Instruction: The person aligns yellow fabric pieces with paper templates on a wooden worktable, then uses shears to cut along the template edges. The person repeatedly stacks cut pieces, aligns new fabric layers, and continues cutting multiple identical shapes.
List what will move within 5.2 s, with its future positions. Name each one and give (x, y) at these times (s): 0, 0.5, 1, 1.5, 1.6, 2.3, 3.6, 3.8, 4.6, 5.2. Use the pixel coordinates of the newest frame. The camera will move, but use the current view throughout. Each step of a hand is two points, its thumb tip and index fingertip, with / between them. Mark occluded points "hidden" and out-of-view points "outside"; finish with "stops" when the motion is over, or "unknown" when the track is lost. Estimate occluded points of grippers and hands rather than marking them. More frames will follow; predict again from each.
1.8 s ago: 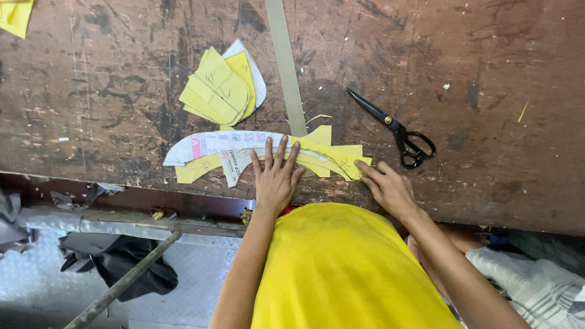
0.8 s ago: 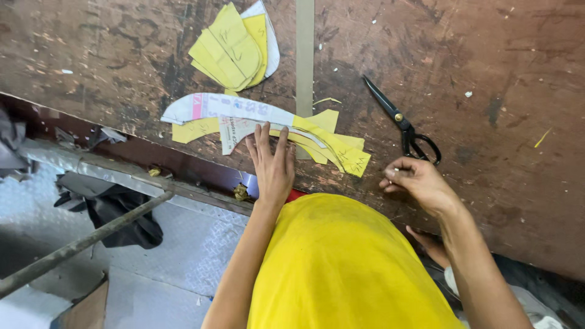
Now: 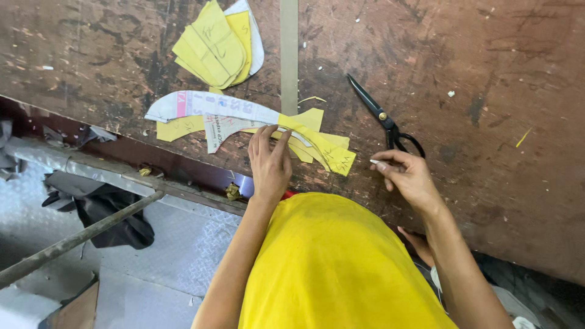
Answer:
small white chalk-like piece: (375, 162) (333, 144) (344, 145) (416, 101) (455, 87) (474, 101) stops
long curved white template with yellow end: (250, 111) (240, 115) (243, 110) (246, 109) (255, 123) stops
left hand: (283, 151)/(287, 132) (246, 143)/(242, 126) (294, 147)/(296, 134) (278, 143)/(281, 125) (274, 139)/(271, 118) (257, 106)/(238, 78) (256, 120)/(251, 97) (265, 160)/(259, 143) (269, 154)/(265, 137) (227, 132)/(185, 130)
right hand: (379, 166)/(373, 157) (333, 147)/(331, 143) (346, 144)/(345, 142) (418, 110)/(420, 100) (453, 92)/(457, 85) (426, 130)/(434, 121) outside outside unknown

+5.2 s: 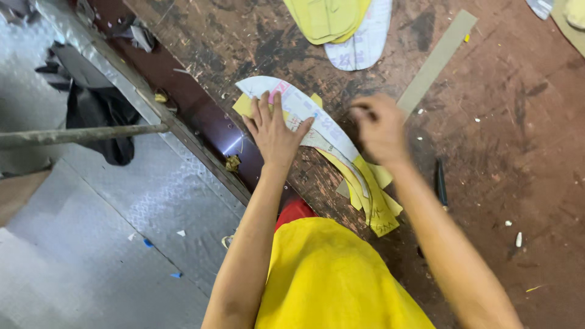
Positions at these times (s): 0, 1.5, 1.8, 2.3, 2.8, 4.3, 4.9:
long curved white template with yellow end: (327, 127) (317, 129) (320, 128) (338, 131) (338, 131) (308, 118) (310, 117)
left hand: (310, 123)/(274, 94) (310, 124)/(271, 93) (311, 127)/(274, 97) (325, 128)/(278, 92) (322, 128)/(276, 90) (315, 132)/(272, 91) (318, 134)/(273, 93)
right hand: (362, 112)/(362, 106) (297, 97)/(296, 94) (312, 94)/(311, 91) (417, 90)/(419, 92) (401, 112)/(403, 108) (317, 118)/(316, 114) (323, 116)/(321, 113)

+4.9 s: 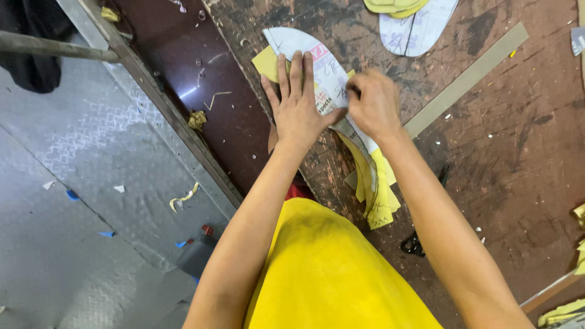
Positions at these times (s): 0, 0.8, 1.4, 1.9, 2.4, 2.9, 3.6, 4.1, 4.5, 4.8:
long curved white template with yellow end: (340, 95) (356, 109) (353, 104) (350, 118) stops
long dull-yellow pattern strip marked B16: hidden hidden hidden hidden hidden outside outside outside (526, 237) (446, 193)
left hand: (342, 114)/(303, 57) (336, 104)/(307, 60) (350, 147)/(367, 127) (349, 167)/(376, 159) (425, 119)/(459, 117) (415, 214)/(437, 217) (439, 219)/(462, 218) outside (524, 166)/(500, 118) (403, 70)/(356, 27)
right hand: (353, 95)/(350, 91) (425, 163)/(424, 157) (378, 196)/(404, 176) (433, 227)/(442, 218) (476, 266)/(480, 266) (584, 255)/outside outside outside (459, 264)/(455, 238) (424, 243)/(423, 227)

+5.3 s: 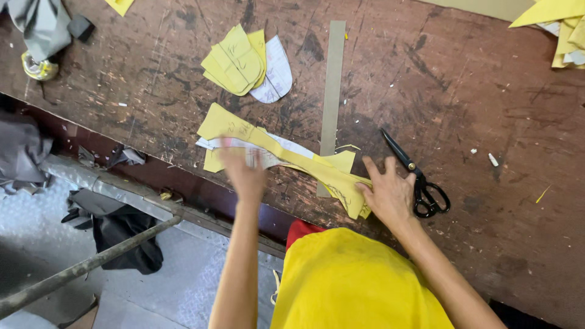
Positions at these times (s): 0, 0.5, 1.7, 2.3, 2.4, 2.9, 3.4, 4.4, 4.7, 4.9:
long dull-yellow pattern strip marked B16: (288, 154) (286, 180) (315, 206) stops
crescent-shaped yellow pattern piece: (547, 11) (547, 11) (528, 7) (380, 151) (371, 150) (358, 149) (297, 128) outside outside outside
left hand: (252, 152)/(236, 142) (296, 159)/(278, 138) (352, 144)/(347, 127) (348, 118)/(331, 91) (333, 116)/(325, 99) (293, 134)/(286, 126) (230, 112)/(224, 104) outside outside (239, 6)/outside
right hand: (356, 188)/(361, 165) (363, 206)/(359, 184) (469, 59)/(465, 62) (418, 201)/(408, 200) (424, 204)/(415, 205) (440, 162)/(436, 162) (385, 139)/(380, 137) (277, 60)/(283, 51) (273, 51)/(281, 41) (283, 52)/(292, 46)

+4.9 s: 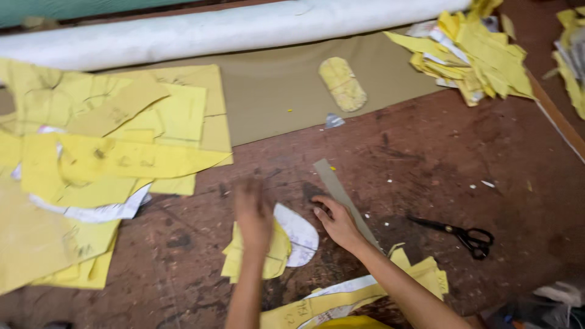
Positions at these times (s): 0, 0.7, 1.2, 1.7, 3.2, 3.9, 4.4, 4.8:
long curved yellow pattern piece: hidden (482, 41) (482, 37) (487, 135) (364, 269) (378, 258) (428, 255) (428, 255)
arched yellow pattern strip: hidden hidden hidden hidden hidden (532, 24) (532, 24) (521, 7)
left hand: (260, 202)/(255, 185) (351, 193)/(345, 176) (356, 191)/(347, 177) (467, 177)/(445, 162) (373, 278)/(358, 257) (338, 275)/(308, 270) (342, 275)/(323, 273) unknown
right hand: (317, 211)/(316, 200) (464, 78)/(489, 58) (481, 49)/(488, 39) (496, 136)/(476, 130) (404, 268)/(386, 253) (444, 213)/(435, 202) (467, 56)/(485, 31) (480, 42)/(485, 40)

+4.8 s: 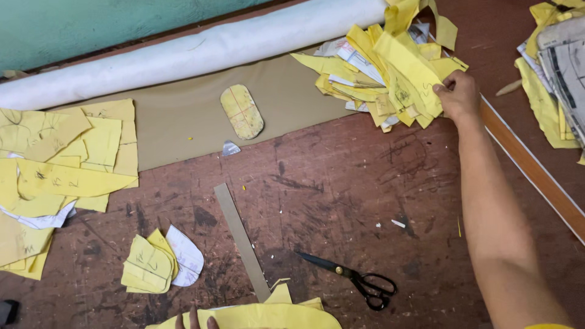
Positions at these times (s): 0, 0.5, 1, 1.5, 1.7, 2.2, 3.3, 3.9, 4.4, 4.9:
arched yellow pattern strip: (411, 71) (300, 243) outside (219, 320) (215, 321) (216, 312) (233, 323) (250, 321) stops
yellow pattern piece with flared end: hidden hidden hidden hidden hidden hidden (411, 78) (405, 75) (360, 224) outside
right hand: (433, 88)/(443, 85) (335, 285)/(330, 275) (311, 326)/(312, 319) (304, 310)/(307, 299) (303, 314)/(302, 290) (292, 323)/(279, 304) (391, 156)/(399, 148) (408, 98)/(412, 97) (347, 290)/(341, 277) (368, 327)/(359, 317)

